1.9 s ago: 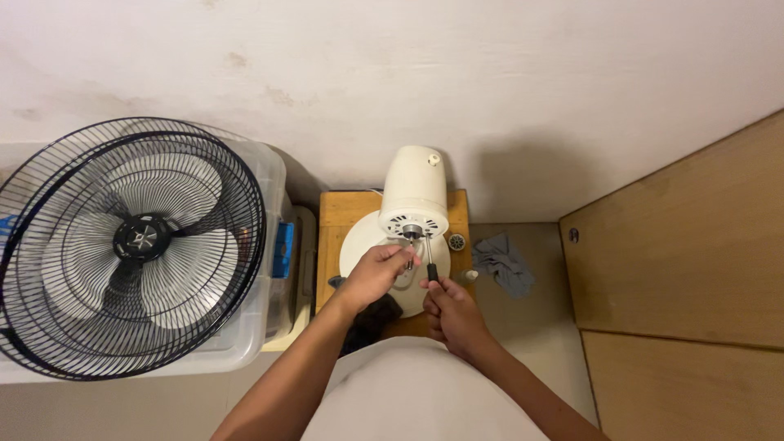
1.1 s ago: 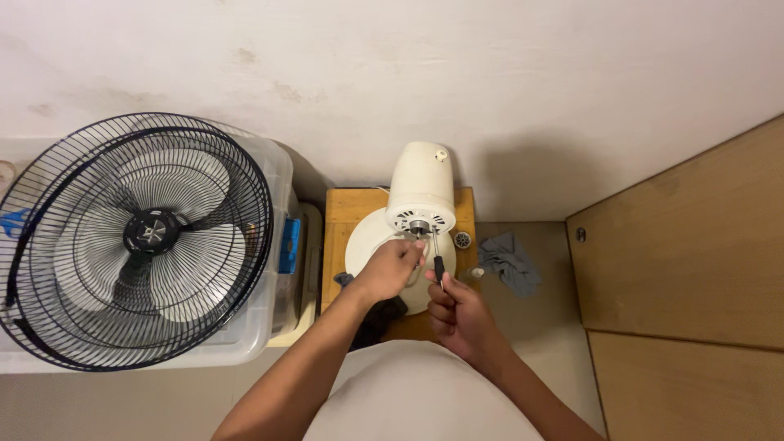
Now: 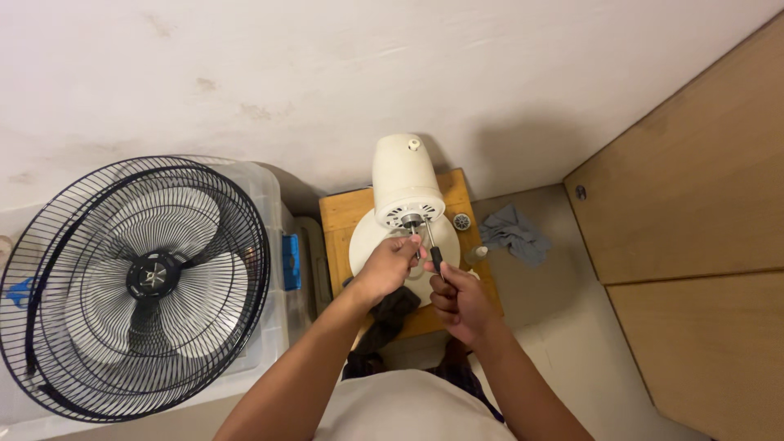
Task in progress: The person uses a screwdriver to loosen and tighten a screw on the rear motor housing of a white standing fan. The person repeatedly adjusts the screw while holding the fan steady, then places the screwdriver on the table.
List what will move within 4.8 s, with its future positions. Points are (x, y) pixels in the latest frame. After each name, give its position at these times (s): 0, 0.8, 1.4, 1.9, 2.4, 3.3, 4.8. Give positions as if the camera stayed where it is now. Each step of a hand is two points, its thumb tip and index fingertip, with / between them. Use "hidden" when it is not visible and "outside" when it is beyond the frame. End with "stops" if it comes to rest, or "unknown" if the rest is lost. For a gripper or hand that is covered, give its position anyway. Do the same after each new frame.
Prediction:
left hand: (418, 238)/(423, 258) (422, 240)/(425, 262) (422, 241)/(426, 261) (421, 241)/(426, 261) (410, 144)/(382, 149) (418, 135)/(410, 135) (422, 130)/(416, 138)
right hand: (446, 264)/(428, 269) (429, 262)/(431, 268) (437, 257)/(438, 256) (443, 252)/(433, 265) (439, 259)/(444, 264) (438, 249)/(432, 267) (438, 241)/(439, 260)

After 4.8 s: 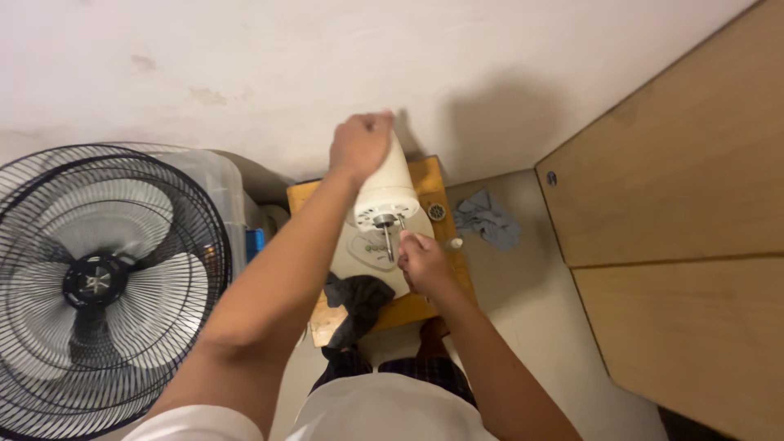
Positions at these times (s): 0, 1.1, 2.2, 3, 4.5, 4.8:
black-handled screwdriver: (405, 238) (454, 262) (452, 267) (447, 268) (429, 238) (428, 221)
left hand: (384, 117)/(379, 126) (440, 289)/(434, 289) (450, 273)/(455, 281) (449, 272)/(452, 281) (393, 236)/(399, 248) (403, 226)/(409, 226)
right hand: (404, 234)/(405, 254) (453, 265)/(454, 262) (453, 269)/(452, 266) (451, 269)/(455, 268) (405, 246)/(400, 237) (409, 227)/(407, 218)

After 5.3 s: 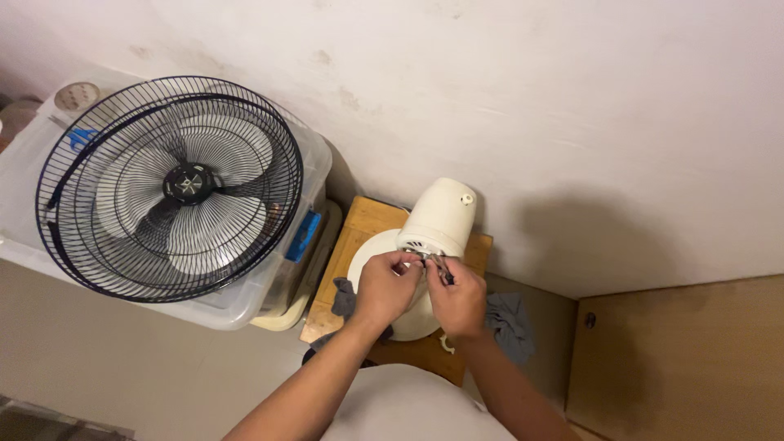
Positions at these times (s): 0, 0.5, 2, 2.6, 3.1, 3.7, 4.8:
black-handled screwdriver: (443, 271) (442, 269) (446, 266) (443, 272) (440, 280) (429, 299) (429, 297)
left hand: (419, 262)/(416, 262) (421, 256)/(420, 257) (425, 249)/(421, 258) stops
right hand: (429, 264)/(434, 261) (428, 259)/(434, 253) (428, 259)/(437, 265) (427, 262)/(438, 250) (434, 288)/(432, 282) (427, 286)/(414, 285) (428, 281)/(412, 280)

